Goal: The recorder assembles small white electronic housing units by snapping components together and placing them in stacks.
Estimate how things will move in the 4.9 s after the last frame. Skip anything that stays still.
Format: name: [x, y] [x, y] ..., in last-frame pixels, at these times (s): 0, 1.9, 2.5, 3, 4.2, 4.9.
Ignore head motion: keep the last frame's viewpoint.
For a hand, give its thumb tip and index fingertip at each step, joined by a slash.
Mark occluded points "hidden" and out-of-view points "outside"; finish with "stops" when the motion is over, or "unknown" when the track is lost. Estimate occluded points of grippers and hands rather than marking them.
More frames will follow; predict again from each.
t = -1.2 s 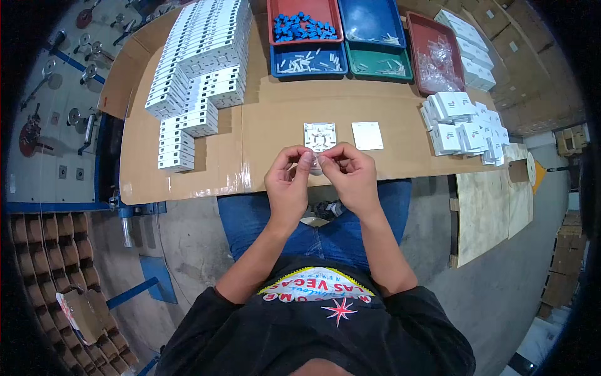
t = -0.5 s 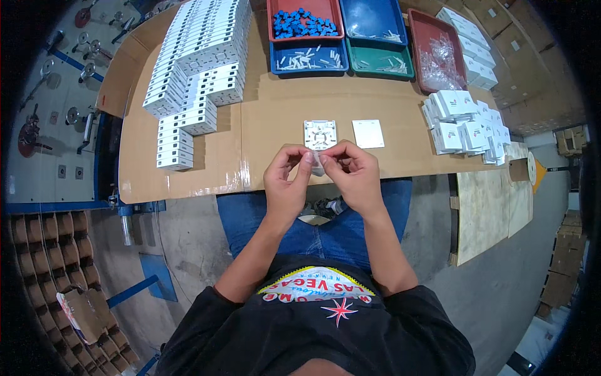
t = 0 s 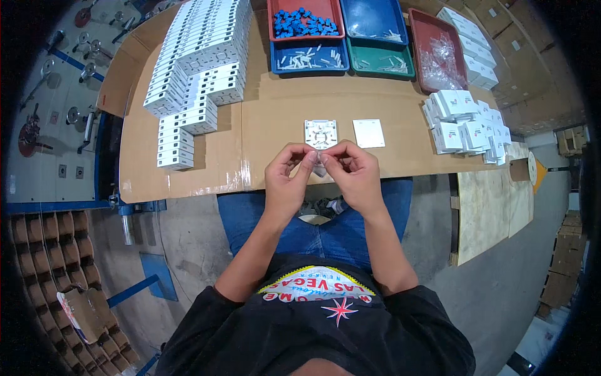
small clear plastic bag of screws: [319, 164] [322, 206] [321, 135] stops
left hand: [312, 155]/[312, 151] [318, 211]/[320, 199] [315, 139]/[314, 134] [312, 135]/[311, 130] [305, 151]/[305, 141] [307, 154]/[301, 125]
right hand: [322, 158]/[323, 157] [335, 206]/[328, 203] [330, 136]/[328, 133] [329, 136]/[326, 135] [325, 154]/[326, 144] [332, 154]/[328, 144]

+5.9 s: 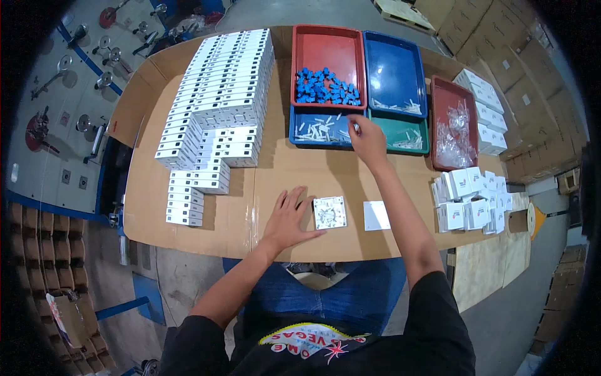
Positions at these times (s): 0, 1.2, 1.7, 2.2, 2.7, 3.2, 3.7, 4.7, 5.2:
small blue connector: hidden hidden [335, 86] [346, 192] [322, 202] stops
right hand: [352, 125]/[351, 119] [331, 79]/[327, 68] [335, 94]/[341, 81] [346, 198]/[348, 185] [326, 211]/[326, 195] stops

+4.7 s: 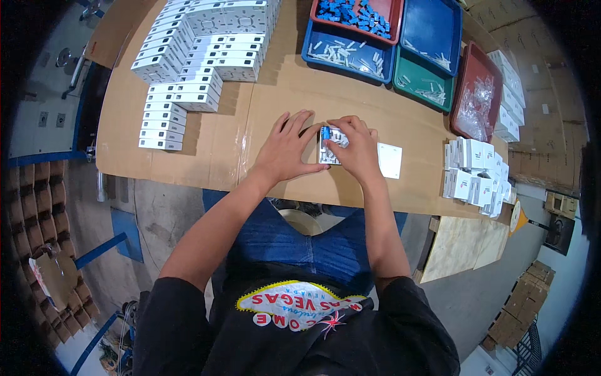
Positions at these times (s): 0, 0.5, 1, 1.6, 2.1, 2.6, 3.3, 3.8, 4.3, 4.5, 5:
white square housing base: [334, 146] [334, 146] [334, 146] [334, 146] [334, 143] [328, 161] [336, 185] [333, 193] stops
white housing lid with logo: [388, 161] [388, 161] [388, 161] [388, 161] [398, 164] [403, 211] [391, 223] [352, 212] [344, 207] [341, 207] [347, 211]
small clear plastic bag of screws: [337, 150] [337, 150] [337, 150] [337, 150] [333, 147] [329, 168] [337, 191] hidden hidden hidden hidden
small blue connector: [326, 133] [325, 132] [325, 132] [324, 132] [319, 127] [308, 145] [318, 166] [325, 175] stops
left hand: [327, 166]/[318, 124] [327, 166]/[318, 123] [327, 166]/[319, 123] [324, 164]/[318, 122] [321, 158]/[316, 118] [310, 161]/[312, 131] [309, 160]/[336, 154] [314, 168]/[340, 159] [318, 169]/[341, 160] [316, 167]/[344, 163] [320, 167]/[355, 175]
right hand: [328, 143]/[329, 127] [327, 142]/[328, 129] [329, 139]/[327, 127] [393, 161]/[404, 159] [393, 159]/[398, 156] [419, 184]/[399, 158] [394, 193]/[387, 164] [334, 196]/[359, 170] [323, 195]/[352, 168] [320, 197]/[353, 167] [337, 216]/[358, 172]

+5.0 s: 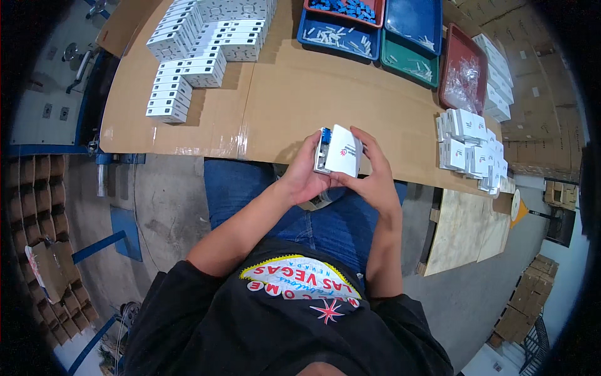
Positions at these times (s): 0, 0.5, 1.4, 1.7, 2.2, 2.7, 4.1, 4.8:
white square housing base: [326, 153] [328, 154] [326, 155] [330, 156] [331, 156] [322, 146] [310, 152] [339, 185]
white housing lid with logo: [344, 151] [338, 154] [339, 154] [337, 154] [337, 154] [323, 142] [299, 155] [343, 196]
left hand: [317, 129]/[350, 139] [319, 132]/[347, 141] [319, 132]/[347, 143] [320, 132]/[348, 142] [318, 130]/[347, 142] [320, 149]/[336, 144] [295, 165]/[304, 146] [324, 209]/[346, 173]
right hand: [336, 176]/[353, 131] [329, 179]/[347, 136] [333, 178]/[349, 136] [330, 178]/[346, 136] [330, 179]/[346, 136] [327, 167]/[349, 135] [311, 174]/[323, 172] [349, 198]/[343, 161]

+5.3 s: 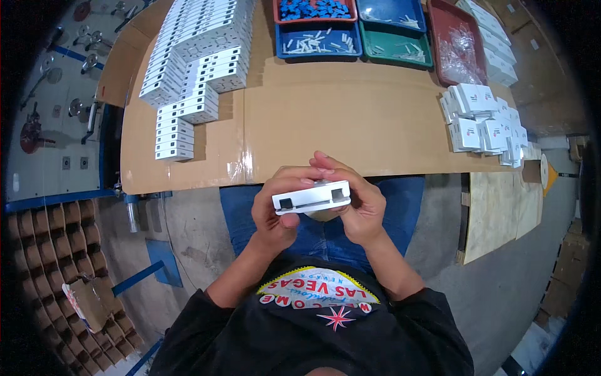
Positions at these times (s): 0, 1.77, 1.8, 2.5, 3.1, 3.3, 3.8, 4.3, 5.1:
white square housing base: [311, 196] [319, 184] [319, 184] [334, 176] [306, 159] [310, 163] [331, 183] [327, 188] [337, 190]
white housing lid with logo: [313, 207] [317, 196] [317, 196] [343, 181] [304, 165] [309, 170] [334, 195] [330, 201] [337, 202]
left hand: [292, 224]/[310, 180] [284, 199]/[292, 166] [285, 199]/[293, 166] [339, 196]/[332, 152] [284, 155]/[286, 140] [302, 166]/[288, 148] [333, 204]/[305, 173] [327, 204]/[306, 180] [318, 216]/[319, 182]
right hand: [324, 203]/[321, 172] [319, 210]/[324, 175] [320, 210]/[324, 174] [366, 163]/[340, 149] [321, 182]/[323, 150] [325, 182]/[327, 156] [362, 190]/[352, 165] [359, 201]/[346, 171] [366, 207]/[354, 173]

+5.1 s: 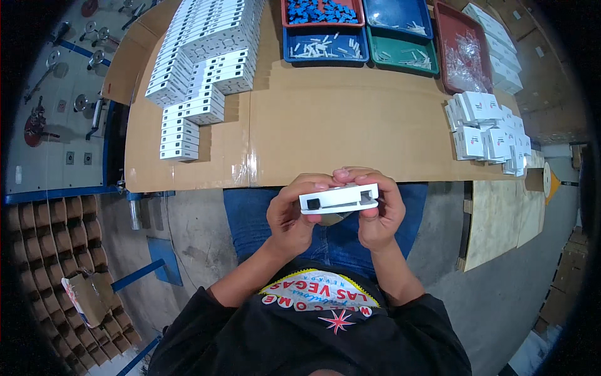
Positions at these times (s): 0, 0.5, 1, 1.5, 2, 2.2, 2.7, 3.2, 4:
white square housing base: [339, 196] [335, 201] [325, 186] [311, 179] [325, 174] [329, 171] [330, 180] [337, 175] [334, 159]
white housing lid with logo: [339, 209] [334, 214] [323, 199] [297, 179] [315, 175] [319, 173] [322, 180] [329, 174] [336, 161]
left hand: [320, 222]/[322, 188] [310, 221]/[314, 189] [294, 201]/[307, 174] [270, 156]/[307, 156] [307, 169]/[325, 162] [304, 167]/[329, 166] [308, 171]/[335, 175] [314, 172]/[340, 183] [338, 186]/[335, 170]
right hand: [367, 214]/[356, 179] [349, 236]/[353, 187] [333, 205]/[344, 178] [296, 200]/[312, 158] [305, 190]/[330, 139] [308, 187]/[337, 138] [318, 186]/[328, 138] [338, 164]/[332, 144] [359, 161]/[350, 151]

